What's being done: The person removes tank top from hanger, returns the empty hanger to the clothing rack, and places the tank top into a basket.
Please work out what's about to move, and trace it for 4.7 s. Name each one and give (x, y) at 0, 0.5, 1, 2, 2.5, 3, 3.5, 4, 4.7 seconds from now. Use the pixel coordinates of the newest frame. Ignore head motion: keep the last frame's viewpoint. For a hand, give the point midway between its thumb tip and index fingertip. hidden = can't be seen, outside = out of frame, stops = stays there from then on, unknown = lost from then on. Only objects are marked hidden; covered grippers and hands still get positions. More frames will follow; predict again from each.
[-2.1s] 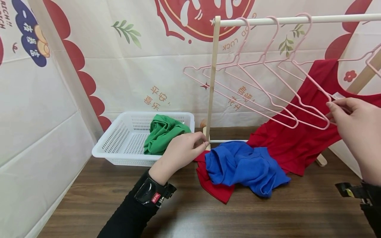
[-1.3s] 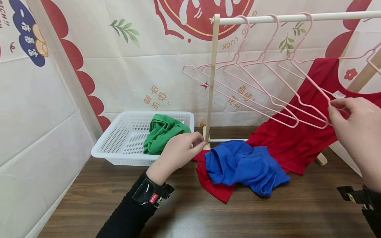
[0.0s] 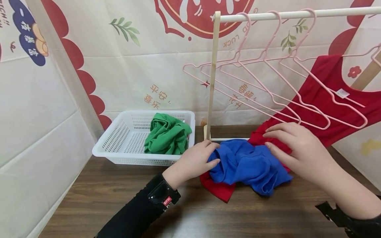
blue tank top: (248, 165) (245, 164) (246, 164) (246, 164) (246, 163) (235, 160) (220, 153) (214, 155) (226, 164)
left hand: (226, 154) (232, 164) (230, 168) (229, 160) (227, 145) (210, 123) (186, 111) (193, 115) (228, 143)
right hand: (269, 141) (259, 160) (260, 163) (264, 161) (267, 155) (268, 153) (266, 152) (258, 145) (255, 148)

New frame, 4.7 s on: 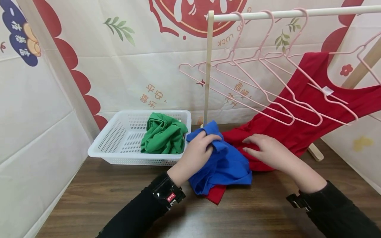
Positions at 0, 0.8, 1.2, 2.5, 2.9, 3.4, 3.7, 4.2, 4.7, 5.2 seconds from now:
blue tank top: (221, 162) (229, 162) (230, 163) (216, 151) (211, 141) (196, 122) (177, 114) (143, 100) (126, 112) (133, 123)
left hand: (223, 141) (230, 179) (228, 175) (212, 130) (200, 118) (178, 92) unknown
right hand: (250, 147) (251, 152) (251, 152) (254, 148) (249, 140) (245, 129) (242, 128) (239, 129) (238, 129) (237, 132)

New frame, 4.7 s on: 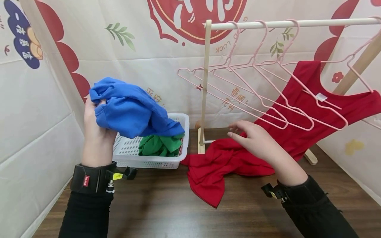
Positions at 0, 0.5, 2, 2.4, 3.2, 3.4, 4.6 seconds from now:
blue tank top: (132, 110) (136, 123) (137, 131) (134, 133) stops
left hand: (110, 91) (117, 106) (129, 138) (138, 131) (181, 123) (187, 123) (195, 125)
right hand: (234, 132) (233, 134) (218, 148) (219, 146) (222, 137) (227, 135) (247, 134)

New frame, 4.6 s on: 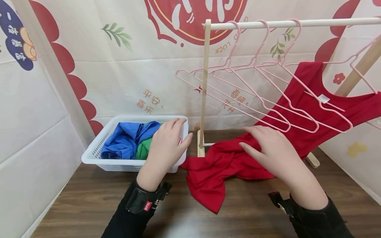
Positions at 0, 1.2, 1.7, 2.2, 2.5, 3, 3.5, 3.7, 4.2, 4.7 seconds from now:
red tank top: (288, 128) (288, 128) (288, 128) (276, 137) (276, 138) (274, 138) (272, 138) (272, 139) (268, 133) (270, 133)
pink hanger: (349, 70) (349, 70) (349, 70) (347, 69) (347, 69) (339, 67) (337, 68) (336, 68) (339, 58) (338, 59)
left hand: (195, 127) (210, 141) (210, 141) (209, 140) (209, 140) (209, 140) (208, 139) (208, 139) stops
right hand: (248, 138) (368, 101) unknown

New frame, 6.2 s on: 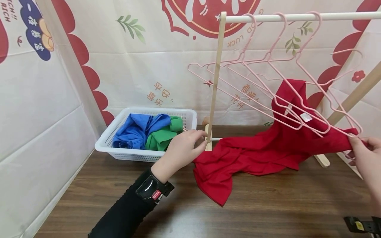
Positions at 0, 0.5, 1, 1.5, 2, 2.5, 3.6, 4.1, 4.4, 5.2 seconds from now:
red tank top: (280, 145) (276, 148) (267, 151) (258, 153) (247, 157) (240, 160) (233, 163) (233, 161) stops
pink hanger: (321, 99) (308, 111) (289, 121) (274, 126) (261, 132) (248, 135) (230, 137) (228, 132) (227, 129) (230, 127)
left hand: (213, 139) (214, 135) (213, 131) (215, 128) (210, 125) (205, 132) (207, 136) (211, 129) (209, 127) (199, 127)
right hand: (359, 139) (352, 143) (339, 149) (324, 154) (311, 157) (300, 158) (282, 156) (281, 150) (285, 146) (299, 143)

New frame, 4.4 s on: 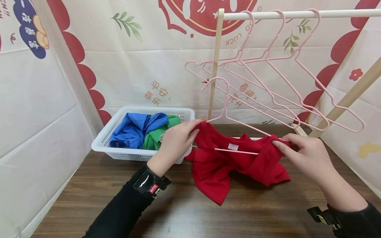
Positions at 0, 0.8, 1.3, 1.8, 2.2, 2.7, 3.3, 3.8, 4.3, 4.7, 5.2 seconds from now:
red tank top: (231, 159) (231, 158) (232, 157) (232, 156) (231, 156) (231, 151) (230, 145) (230, 147) (232, 154) (233, 156) (232, 159)
pink hanger: (225, 128) (228, 126) (230, 125) (239, 124) (260, 129) (272, 122) (280, 114) (281, 116) (282, 117) (277, 119) (266, 124)
left hand: (207, 126) (196, 126) (195, 125) (195, 122) (195, 120) (194, 110) (183, 98) (182, 103) (194, 110) (202, 117) (203, 123)
right hand: (283, 145) (297, 142) (296, 139) (293, 131) (281, 129) (281, 116) (287, 108) (289, 109) (291, 111) (285, 113) (275, 117)

